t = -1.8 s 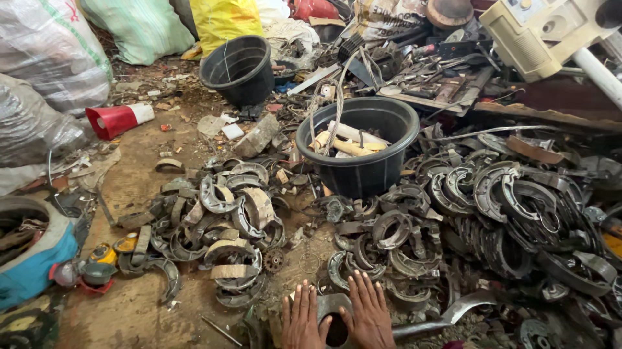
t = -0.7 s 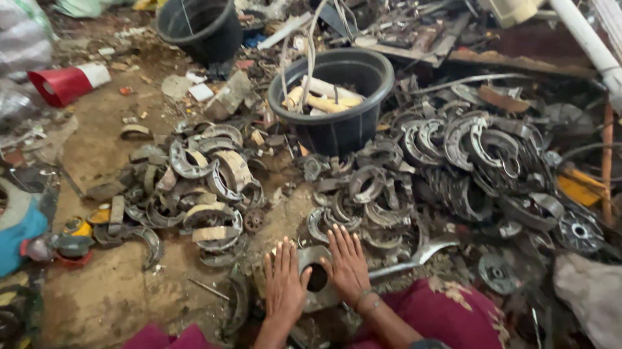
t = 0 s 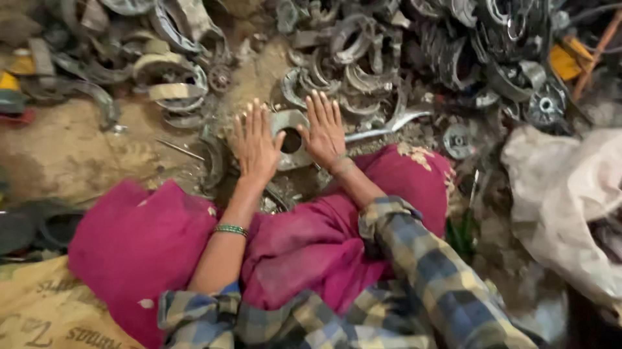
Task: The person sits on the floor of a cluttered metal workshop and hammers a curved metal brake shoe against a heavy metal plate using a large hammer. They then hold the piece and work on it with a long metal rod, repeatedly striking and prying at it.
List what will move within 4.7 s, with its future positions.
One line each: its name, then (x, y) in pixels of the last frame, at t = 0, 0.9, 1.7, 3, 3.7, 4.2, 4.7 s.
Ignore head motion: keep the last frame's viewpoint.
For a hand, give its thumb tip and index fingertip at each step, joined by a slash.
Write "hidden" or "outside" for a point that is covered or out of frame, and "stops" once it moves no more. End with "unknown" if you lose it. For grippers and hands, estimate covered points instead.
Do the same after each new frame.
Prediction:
left hand: (282, 114)/(258, 82) (338, 101)/(322, 69) (338, 123)/(322, 98) (311, 108)/(297, 83) (291, 103)/(269, 75) (283, 96)/(258, 72) (307, 123)/(292, 99)
right hand: (284, 105)/(297, 70) (343, 91)/(356, 61) (346, 120)/(357, 94) (319, 106)/(325, 81) (322, 107)/(328, 83) (322, 102)/(331, 79) (316, 119)/(324, 97)

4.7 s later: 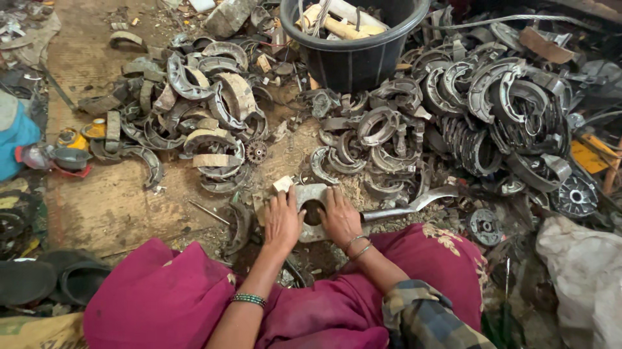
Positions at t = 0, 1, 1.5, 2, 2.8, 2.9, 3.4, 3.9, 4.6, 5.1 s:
curved metal brake shoe: (319, 165) (319, 165) (319, 165) (319, 165) (319, 165) (319, 165) (319, 165) (320, 150) (322, 197) (311, 181)
left hand: (306, 212)/(292, 183) (301, 186)/(286, 183) (307, 186)/(287, 174) (309, 198)/(293, 179) (310, 195)/(298, 175) (310, 194)/(299, 175) (310, 193)/(298, 173) (306, 188)/(293, 168) (308, 205)/(308, 190) (306, 209)/(313, 186)
right hand: (317, 207)/(328, 184) (313, 186)/(324, 170) (314, 185)/(327, 168) (329, 196)/(339, 173) (327, 190)/(336, 169) (327, 190)/(337, 169) (319, 178)/(327, 158) (320, 150)/(321, 145) (358, 189)/(354, 184) (403, 191)/(410, 193)

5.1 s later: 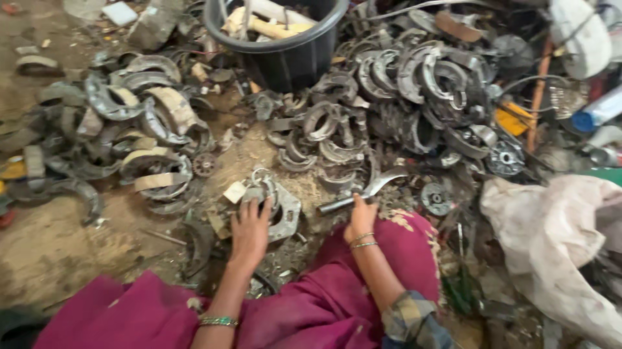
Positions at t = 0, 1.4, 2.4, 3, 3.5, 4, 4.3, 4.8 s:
curved metal brake shoe: (264, 192) (262, 202) (246, 189) (243, 186) (242, 180) (240, 176) stops
large hammer with wooden handle: hidden hidden (278, 213) (283, 199) (318, 139) (302, 153) (297, 164) (311, 155)
left hand: (264, 221)/(267, 197) (263, 230)/(256, 213) (236, 218)/(234, 211) (231, 203)/(230, 202) (235, 207)/(232, 193) (236, 201)/(233, 196) stops
right hand: (356, 186)/(364, 187) (464, 338)/(481, 344) (269, 232)/(278, 223) (273, 212)/(283, 206) (289, 173)/(297, 163) (287, 184)/(296, 175) (281, 196)/(293, 188) (294, 188)/(302, 180)

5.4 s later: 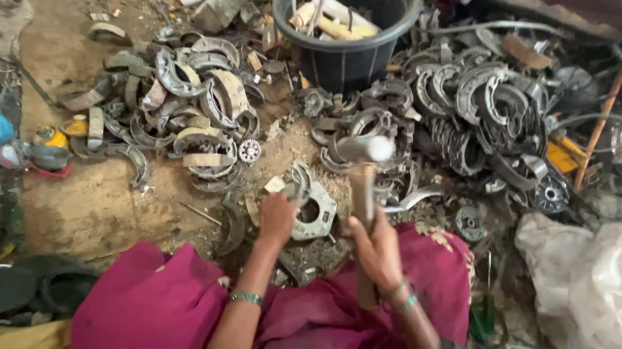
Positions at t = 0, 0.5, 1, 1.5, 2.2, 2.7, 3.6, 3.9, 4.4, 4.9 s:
curved metal brake shoe: (299, 183) (274, 178) (292, 175) (292, 175) (288, 173) (280, 169) (287, 169) (285, 172) (285, 169) (283, 166)
large hammer with wooden handle: (363, 199) (328, 215) (404, 175) (366, 194) (354, 198) (328, 214) (400, 180) (326, 209) (367, 178) (363, 177)
left hand: (293, 203)/(291, 200) (290, 199)/(286, 193) (294, 200)/(293, 195) (294, 203)/(295, 195) (294, 194)/(284, 190) (287, 190)/(282, 184) (290, 189)/(284, 191) (287, 189)/(284, 185) stops
right hand: (355, 222)/(363, 213) (327, 226)/(338, 218) (374, 206)/(389, 192) (360, 219)/(366, 208) (351, 223)/(360, 212) (322, 231)/(334, 223) (373, 207)/(386, 196) (323, 225)/(337, 211) (347, 207)/(361, 192) (355, 203)/(363, 192)

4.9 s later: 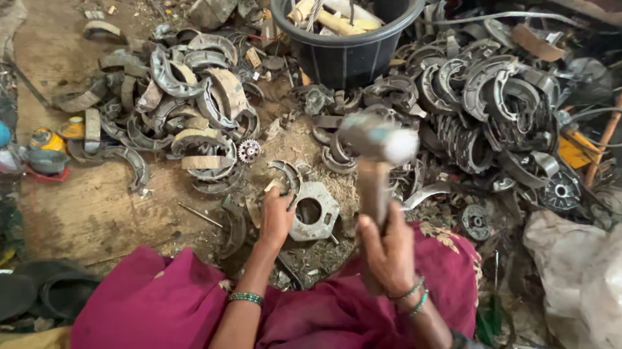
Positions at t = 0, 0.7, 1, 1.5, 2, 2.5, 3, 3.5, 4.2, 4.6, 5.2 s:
curved metal brake shoe: (290, 174) (288, 175) (286, 174) (283, 176) (286, 170) (285, 171) (284, 172) (282, 171) (283, 173) (278, 180) (294, 218)
large hammer with wooden handle: (373, 191) (358, 205) (348, 193) (335, 211) (337, 210) (352, 200) (348, 206) (339, 209) (340, 217) (352, 216) (354, 218)
left hand: (297, 201)/(294, 193) (295, 200)/(294, 191) (295, 194)/(291, 189) (290, 199)/(292, 187) (291, 197)/(288, 193) (288, 199)/(288, 193) (289, 197)/(286, 198) (287, 195)/(285, 190) (290, 194)/(287, 196) (296, 196)/(292, 184) (288, 183)/(287, 199)
right hand: (366, 218)/(373, 205) (357, 230)/(364, 215) (342, 213)/(351, 205) (334, 228)/(346, 227) (332, 229)/(345, 223) (347, 230)/(358, 212) (346, 236)/(353, 222) (334, 232)/(345, 227) (338, 234)/(348, 234) (348, 228)/(349, 233) (349, 225)/(349, 231)

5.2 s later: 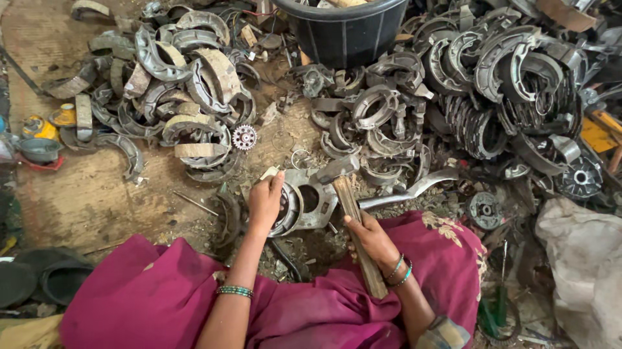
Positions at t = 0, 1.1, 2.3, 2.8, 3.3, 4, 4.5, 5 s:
curved metal brake shoe: (289, 209) (292, 192) (279, 176) (283, 174) (284, 172) (283, 171) (281, 170) (266, 167)
large hammer with wooden handle: (351, 209) (350, 209) (322, 206) (321, 188) (400, 166) (405, 176) (348, 195) (321, 212)
left hand: (282, 173)/(282, 189) (285, 215)/(286, 196) (280, 203)/(277, 189) (280, 201)/(278, 190) (284, 195)/(281, 185) (288, 196)/(281, 184) (277, 196)/(278, 180) (269, 187)/(272, 177)
right hand: (346, 218)/(347, 223) (346, 218)/(345, 222) (315, 223)/(328, 202) (316, 208)/(329, 197) (367, 199)/(381, 183) (380, 207)/(389, 192) (350, 225)/(354, 213) (318, 229)/(332, 221)

